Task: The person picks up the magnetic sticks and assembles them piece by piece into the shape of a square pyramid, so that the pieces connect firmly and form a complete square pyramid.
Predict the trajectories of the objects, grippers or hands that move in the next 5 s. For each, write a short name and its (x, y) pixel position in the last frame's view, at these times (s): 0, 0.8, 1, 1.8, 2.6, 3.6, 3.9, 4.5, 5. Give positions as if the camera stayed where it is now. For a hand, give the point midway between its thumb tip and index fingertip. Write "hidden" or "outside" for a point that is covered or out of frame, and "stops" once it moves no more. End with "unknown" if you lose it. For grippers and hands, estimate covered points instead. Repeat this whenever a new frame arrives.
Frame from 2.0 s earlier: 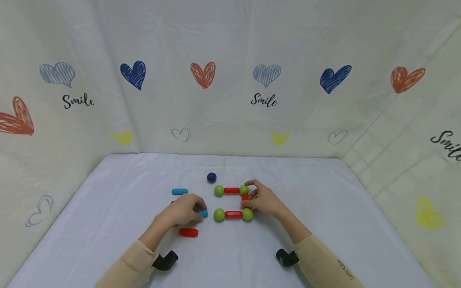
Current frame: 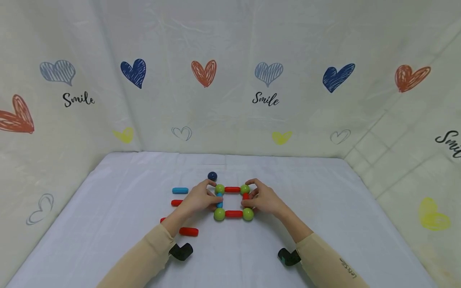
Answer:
red magnetic stick: (189, 231) (189, 231) (189, 231) (192, 232) (201, 214) (214, 188) (218, 181) stops
left hand: (225, 193) (219, 202) (215, 212) (202, 235) (209, 217) (223, 187) (225, 181) (227, 179) (219, 180)

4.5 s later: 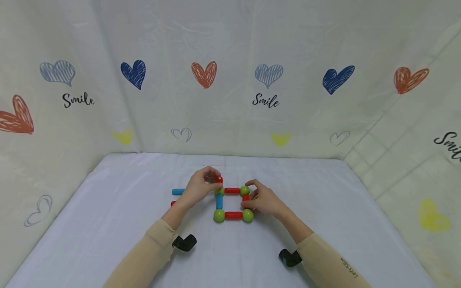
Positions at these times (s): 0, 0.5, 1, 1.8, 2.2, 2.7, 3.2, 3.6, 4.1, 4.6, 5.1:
blue magnetic stick: (219, 202) (219, 202) (221, 199) (226, 192) (226, 192) (226, 192) (227, 192) (229, 192) (232, 192) stops
red magnetic stick: (220, 182) (219, 182) (224, 181) (234, 176) (235, 177) (235, 176) (236, 177) (240, 179) (245, 181) (247, 184) (248, 186)
blue magnetic stick: (178, 192) (178, 192) (178, 192) (178, 192) (181, 192) (182, 191) (183, 191) (185, 189) (191, 183) (199, 183) (209, 182)
left hand: (227, 181) (219, 181) (204, 184) (191, 191) (191, 193) (191, 193) (191, 192) (193, 190) (199, 184) (207, 182) (218, 182)
right hand: (250, 195) (250, 191) (254, 194) (260, 201) (260, 198) (251, 187) (246, 186) (249, 187) (251, 192) (252, 195) (252, 197)

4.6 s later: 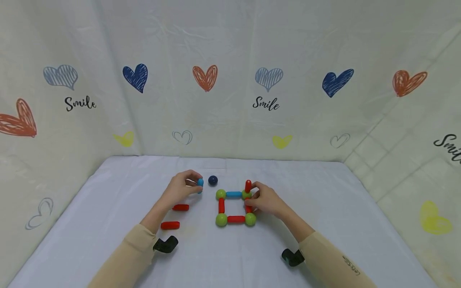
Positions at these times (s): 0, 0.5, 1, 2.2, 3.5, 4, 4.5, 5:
blue magnetic stick: (233, 195) (234, 196) (234, 195) (235, 196) (242, 198) stops
red magnetic stick: (248, 186) (249, 188) (249, 188) (249, 189) (256, 198) (255, 204) stops
blue magnetic stick: (200, 185) (210, 184) (220, 184) (223, 186) (233, 182) (239, 181) stops
left hand: (208, 184) (218, 184) (228, 184) (215, 186) (193, 201) (192, 206) stops
right hand: (253, 197) (253, 200) (253, 199) (255, 195) (259, 205) (261, 211) (256, 193) (249, 193)

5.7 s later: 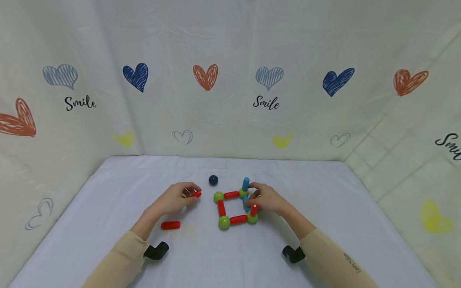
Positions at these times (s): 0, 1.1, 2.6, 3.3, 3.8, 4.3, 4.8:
blue magnetic stick: (246, 203) (247, 207) (247, 206) (248, 211) (249, 212) (247, 215) (243, 218)
red magnetic stick: (254, 210) (252, 215) (252, 214) (244, 220) (244, 221) (239, 221) (230, 218)
blue magnetic stick: (246, 184) (248, 187) (249, 186) (254, 194) (255, 194) (256, 198) (257, 203)
red magnetic stick: (195, 194) (215, 184) (221, 187) (227, 184) (228, 185) (232, 183) (239, 182)
red magnetic stick: (171, 226) (171, 226) (171, 226) (171, 226) (173, 225) (175, 224) (181, 212)
left hand: (205, 197) (223, 184) (213, 189) (192, 215) (183, 227) (183, 228) (189, 215)
right hand: (252, 196) (253, 200) (253, 195) (258, 202) (256, 203) (258, 207) (262, 208)

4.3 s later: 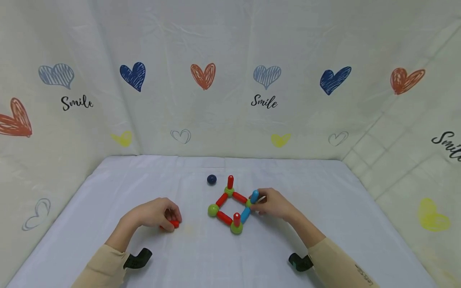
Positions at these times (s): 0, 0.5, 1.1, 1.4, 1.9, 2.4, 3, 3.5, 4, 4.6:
blue magnetic stick: (245, 214) (241, 217) (241, 217) (241, 217) (240, 218) (237, 220) (233, 222) stops
red magnetic stick: (237, 220) (229, 217) (229, 217) (229, 217) (227, 217) (222, 217) (217, 215) stops
blue magnetic stick: (254, 197) (255, 202) (255, 202) (255, 202) (255, 204) (253, 208) (250, 214) stops
red magnetic stick: (230, 182) (237, 181) (237, 181) (237, 181) (238, 182) (242, 184) (244, 187) stops
red magnetic stick: (173, 224) (179, 211) (185, 202) (188, 201) (193, 197) (202, 190) (212, 186) (217, 187) stops
left hand: (181, 228) (187, 215) (193, 205) (195, 204) (202, 197) (210, 191) (220, 186) (225, 185) (221, 186) (219, 198)
right hand: (257, 206) (261, 207) (251, 195) (247, 194) (247, 192) (248, 195) (249, 199) (250, 200) (250, 200) (258, 209)

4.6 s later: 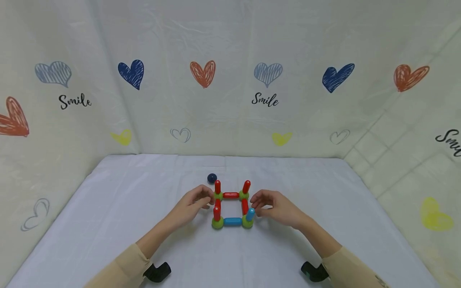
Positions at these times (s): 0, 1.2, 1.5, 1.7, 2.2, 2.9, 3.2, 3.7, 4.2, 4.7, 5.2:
red magnetic stick: (217, 214) (218, 212) (219, 211) (221, 210) (224, 209) stops
blue magnetic stick: (251, 214) (248, 213) (246, 211) (245, 211) (242, 209) stops
left hand: (219, 198) (226, 211) (227, 209) (228, 209) (233, 208) (235, 208) (228, 201) (221, 187) (225, 185) (229, 188) (232, 191)
right hand: (259, 208) (253, 214) (252, 212) (251, 212) (247, 209) (246, 209) (251, 203) (257, 188) (252, 187) (249, 189) (247, 191)

